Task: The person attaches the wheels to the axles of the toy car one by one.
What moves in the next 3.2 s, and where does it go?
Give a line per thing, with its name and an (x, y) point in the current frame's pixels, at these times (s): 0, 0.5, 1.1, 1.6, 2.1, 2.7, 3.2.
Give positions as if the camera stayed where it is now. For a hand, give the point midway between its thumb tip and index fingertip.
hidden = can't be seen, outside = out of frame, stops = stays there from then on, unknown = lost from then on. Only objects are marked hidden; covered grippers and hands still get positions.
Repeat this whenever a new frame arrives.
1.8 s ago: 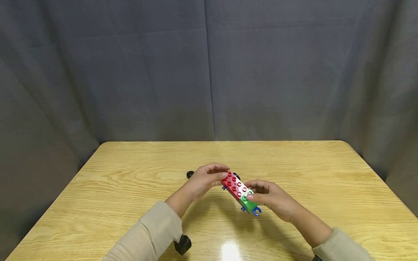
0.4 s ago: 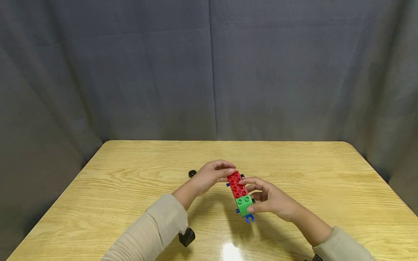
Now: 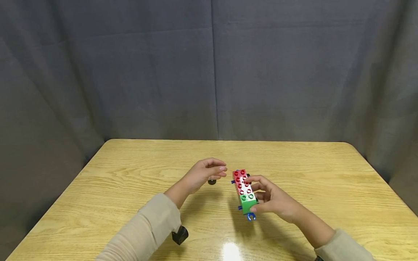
red and green toy block car: (244, 193) (249, 190) (250, 188) (250, 185) (251, 186) (254, 185) (256, 182)
left hand: (225, 165) (215, 163) (211, 169) (213, 175) (217, 177) stops
right hand: (246, 192) (248, 190) (249, 187) (249, 184) (251, 185) (254, 184) (255, 183)

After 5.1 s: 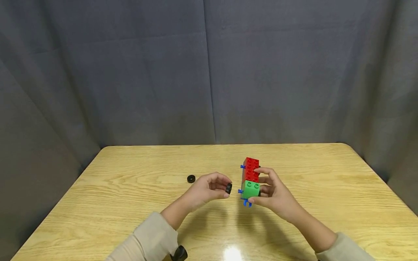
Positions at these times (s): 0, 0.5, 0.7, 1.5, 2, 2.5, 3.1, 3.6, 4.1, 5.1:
red and green toy block car: (250, 180) (248, 181) (248, 181) (247, 185) (247, 188) (246, 187) stops
small black toy wheel: (229, 188) (232, 190) (234, 191) (234, 194) stops
left hand: (230, 185) (233, 187) (234, 188) (235, 191) (235, 195) (233, 195) (234, 196) (234, 196) (235, 195) (233, 193)
right hand: (249, 181) (247, 182) (247, 183) (247, 186) (247, 190) (246, 191) (245, 191) (246, 190) (245, 190) (243, 187)

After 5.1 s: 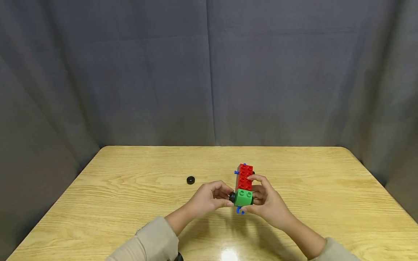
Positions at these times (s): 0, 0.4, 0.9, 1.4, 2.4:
left hand: (233, 194) (223, 189) (208, 179) (200, 176) (195, 177)

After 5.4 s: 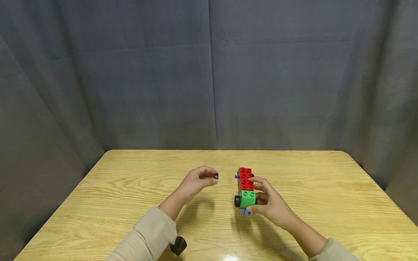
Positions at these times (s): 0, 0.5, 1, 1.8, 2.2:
small black toy wheel: (216, 176) (222, 177) (226, 178) stops
left hand: (218, 174) (223, 175) (226, 176) (229, 177) (230, 175)

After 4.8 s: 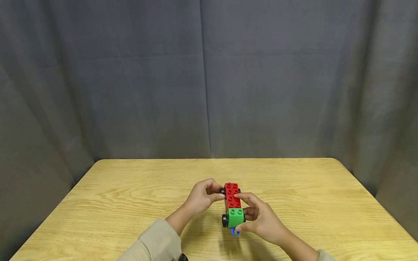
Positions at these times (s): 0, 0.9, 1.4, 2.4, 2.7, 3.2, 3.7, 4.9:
red and green toy block car: (233, 206) (236, 205) (235, 205) (232, 195) (233, 194) (233, 194) (231, 195) (230, 201)
small black toy wheel: (225, 220) (231, 222) (231, 222) (238, 211) (241, 209) (244, 207) (243, 208) (242, 211)
small black toy wheel: (223, 191) (222, 196) (220, 197) (216, 197) (218, 199) (219, 201) (218, 203) (219, 210)
left hand: (224, 190) (226, 182) (226, 183) (217, 183) (217, 184) (216, 191) (216, 190) (216, 197)
right hand: (233, 206) (237, 204) (237, 203) (241, 197) (242, 194) (243, 191) (242, 191) (241, 195)

